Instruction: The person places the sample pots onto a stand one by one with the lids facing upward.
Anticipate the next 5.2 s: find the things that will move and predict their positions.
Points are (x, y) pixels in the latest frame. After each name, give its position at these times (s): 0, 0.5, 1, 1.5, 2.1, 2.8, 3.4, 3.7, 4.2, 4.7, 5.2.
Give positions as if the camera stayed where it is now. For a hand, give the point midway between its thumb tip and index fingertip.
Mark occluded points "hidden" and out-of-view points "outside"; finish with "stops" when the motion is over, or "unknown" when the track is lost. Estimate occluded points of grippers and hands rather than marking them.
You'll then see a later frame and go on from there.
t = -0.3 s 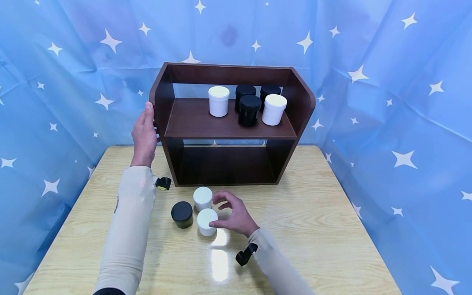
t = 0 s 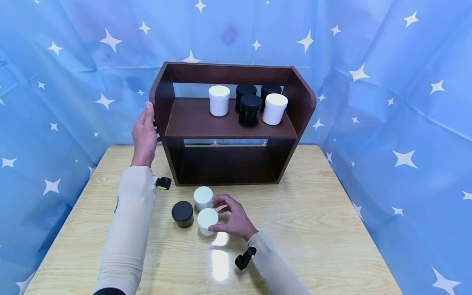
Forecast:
white sample pot: (208, 221) (208, 221) (208, 221) (208, 220) (209, 221) (211, 217) (212, 217) (212, 215) (214, 214) (215, 209) (218, 204)
right hand: (216, 215) (214, 219) (212, 222) (213, 222) (214, 222) (216, 219) (217, 219) (217, 217) (218, 215) (220, 209) (222, 204)

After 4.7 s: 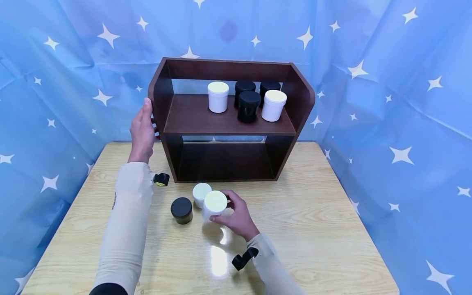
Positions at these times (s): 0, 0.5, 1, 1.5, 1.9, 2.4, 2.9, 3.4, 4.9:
white sample pot: (215, 206) (218, 200) (216, 197) (219, 189) (219, 183) (221, 176) (222, 170) (226, 162) (228, 136)
right hand: (219, 206) (221, 201) (218, 198) (223, 189) (224, 184) (226, 176) (226, 170) (230, 162) (234, 135)

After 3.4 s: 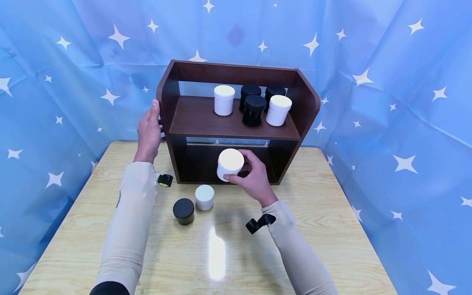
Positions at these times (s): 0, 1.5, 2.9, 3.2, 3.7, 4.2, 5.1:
white sample pot: (230, 165) (233, 139) (234, 122) (233, 120) (229, 117) (226, 114) (225, 112)
right hand: (235, 164) (239, 137) (240, 120) (239, 118) (235, 116) (234, 113) (233, 113)

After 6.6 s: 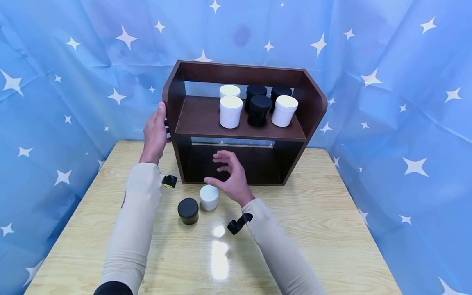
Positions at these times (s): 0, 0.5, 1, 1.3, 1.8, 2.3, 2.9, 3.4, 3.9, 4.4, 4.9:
white sample pot: (209, 197) (209, 197) (209, 197) (208, 197) (209, 197) (212, 191) (217, 185) (215, 184) (214, 180) (214, 171) (210, 160)
right hand: (216, 165) (214, 187) (214, 194) (214, 196) (213, 198) (217, 191) (222, 186) (221, 184) (219, 180) (219, 172) (215, 159)

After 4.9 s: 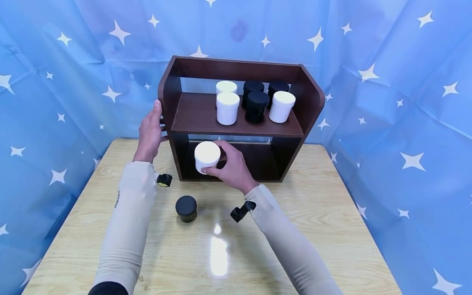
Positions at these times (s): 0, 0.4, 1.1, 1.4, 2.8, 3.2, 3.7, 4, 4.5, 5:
white sample pot: (207, 157) (204, 155) (201, 137) (202, 129) (195, 114) (192, 110) (189, 106) (189, 104) (190, 100) (191, 97)
right hand: (212, 157) (208, 154) (206, 136) (208, 129) (202, 113) (200, 108) (197, 107) (197, 105) (199, 102) (199, 99)

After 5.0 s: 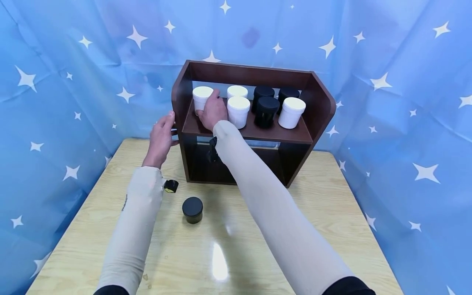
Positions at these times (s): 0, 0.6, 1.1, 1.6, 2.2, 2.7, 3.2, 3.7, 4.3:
right hand: (211, 103) (209, 102) (203, 104) (201, 134) (201, 172) (195, 189) (192, 205) (196, 208) (196, 211)

